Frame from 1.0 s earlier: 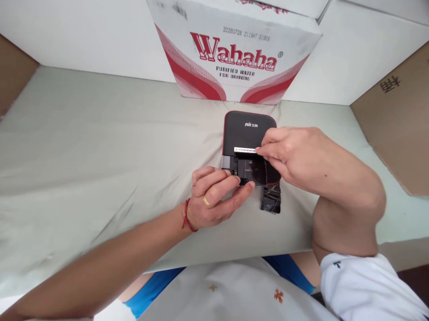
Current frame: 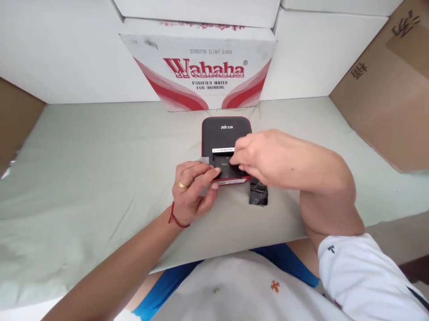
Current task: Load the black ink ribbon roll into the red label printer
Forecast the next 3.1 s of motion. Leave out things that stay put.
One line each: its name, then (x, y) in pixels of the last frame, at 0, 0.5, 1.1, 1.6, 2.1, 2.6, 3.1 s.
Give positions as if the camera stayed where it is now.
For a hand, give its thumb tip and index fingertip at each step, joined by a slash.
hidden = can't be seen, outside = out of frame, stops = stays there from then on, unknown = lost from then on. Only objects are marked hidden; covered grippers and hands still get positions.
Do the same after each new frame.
black ink ribbon roll: (227, 146) (227, 146) (227, 146) (226, 147) (277, 129) (268, 141) (268, 141)
black ink ribbon roll: (258, 190) (258, 190) (258, 190) (258, 190) (258, 190) (261, 160) (245, 149)
left hand: (213, 182)/(219, 172) (202, 159)/(198, 139) (198, 156)/(194, 135) (190, 144)/(195, 144) (189, 144)/(196, 145) (189, 144)/(198, 146) (182, 160)/(191, 142)

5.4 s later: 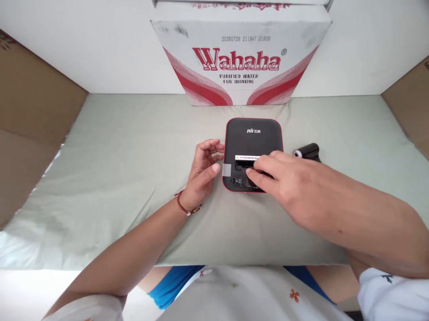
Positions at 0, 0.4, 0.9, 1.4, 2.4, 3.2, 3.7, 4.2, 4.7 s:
black ink ribbon roll: (307, 153) (307, 153) (307, 153) (309, 153) (310, 153) (314, 156) (255, 146) (250, 142) (245, 150)
black ink ribbon roll: hidden hidden (250, 151) (250, 151) (289, 208) stops
left hand: (218, 167)/(217, 143) (228, 169)/(223, 133) (229, 171)/(226, 135) (229, 170)/(229, 136) (228, 168)/(229, 136) (227, 168)/(228, 137) (227, 172)/(226, 141) (244, 197)/(259, 191) (241, 196)/(256, 194)
right hand: (275, 184)/(254, 184) (274, 209)/(264, 211) unknown

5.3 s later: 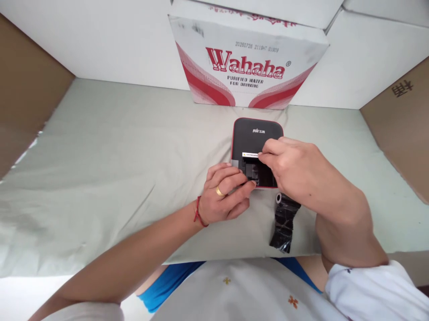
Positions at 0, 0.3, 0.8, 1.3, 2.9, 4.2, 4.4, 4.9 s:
black ink ribbon roll: (254, 148) (254, 148) (254, 148) (254, 148) hidden (315, 174) stops
black ink ribbon roll: (288, 202) (288, 202) (288, 202) (288, 202) (288, 202) (258, 145) (256, 144) (252, 148)
left hand: (245, 190)/(257, 189) (227, 166)/(228, 152) (232, 167)/(227, 138) (236, 163)/(226, 133) (235, 165)/(232, 139) (236, 165)/(232, 139) (236, 165)/(232, 140) (233, 162)/(231, 141)
right hand: (274, 159)/(267, 173) (269, 168)/(259, 173) (269, 199)/(248, 187) (267, 210)/(243, 188) unknown

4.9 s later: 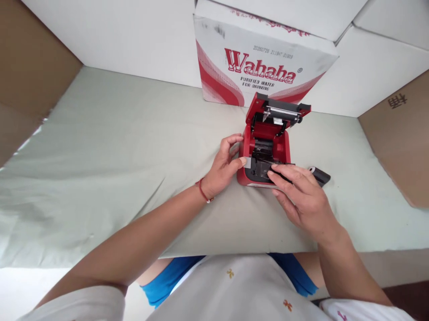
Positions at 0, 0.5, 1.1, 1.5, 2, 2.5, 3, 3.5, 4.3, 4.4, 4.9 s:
left hand: (245, 160)/(243, 140) (258, 193)/(276, 185) (257, 187)/(280, 183) (259, 188)/(276, 181) (257, 191)/(276, 182) (243, 162)/(241, 141) (248, 164)/(239, 127) (249, 164)/(238, 131) (240, 143)/(242, 139) (240, 143)/(242, 142) (241, 146)/(240, 145)
right hand: (275, 189)/(265, 175) (283, 189)/(270, 173) (306, 115)/(287, 107) (283, 172)/(273, 156) (285, 171)/(271, 157) (276, 192)/(267, 179) (278, 191)/(268, 181) (277, 188)/(267, 182) (273, 151)/(266, 145) (273, 152)/(265, 146) (268, 151)/(262, 143)

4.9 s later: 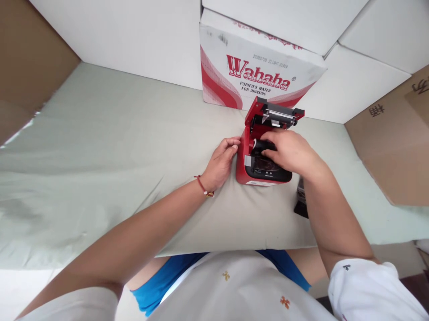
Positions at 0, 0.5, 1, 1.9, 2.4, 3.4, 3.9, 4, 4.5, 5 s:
black ink ribbon roll: (302, 188) (302, 188) (308, 172) (274, 150) (266, 143) (264, 149) stops
black ink ribbon roll: (265, 146) (292, 186) (282, 191) stops
left hand: (240, 145)/(239, 145) (240, 146)/(239, 145) (240, 146)/(239, 146) (239, 147)/(239, 146) (238, 147)/(239, 146) (240, 147)/(239, 147) (249, 174)/(254, 154) (257, 191)/(267, 173) (253, 182)/(260, 181) (253, 181)/(263, 181)
right hand: (266, 151)/(259, 144) (294, 183)/(289, 179) (308, 175)/(306, 170) (274, 154)/(271, 141) (267, 146)/(261, 134) (271, 151)/(264, 147) (264, 140)/(264, 162) (265, 140)/(265, 163) (282, 133)/(269, 146) (299, 112)/(280, 109)

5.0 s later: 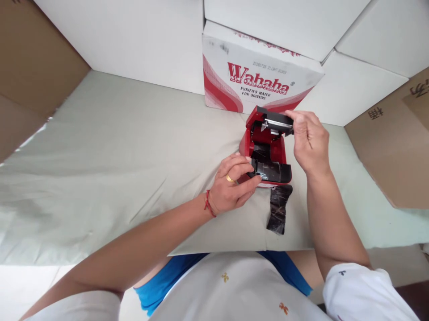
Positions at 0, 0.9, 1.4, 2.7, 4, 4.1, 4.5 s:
black ink ribbon roll: (261, 151) hidden hidden (262, 151) (304, 178) stops
black ink ribbon roll: (282, 192) (282, 192) (282, 192) (282, 192) (281, 192) (281, 192) (300, 155)
left hand: (253, 183)/(262, 182) (248, 176)/(254, 170) (232, 162)/(252, 164) (232, 164)/(239, 158) stops
right hand: (296, 116)/(278, 113) (274, 171)/(265, 163) (270, 183)/(263, 175) (266, 153)/(263, 151) (283, 191)/(276, 185) (284, 194)/(275, 186) (300, 161)/(295, 149)

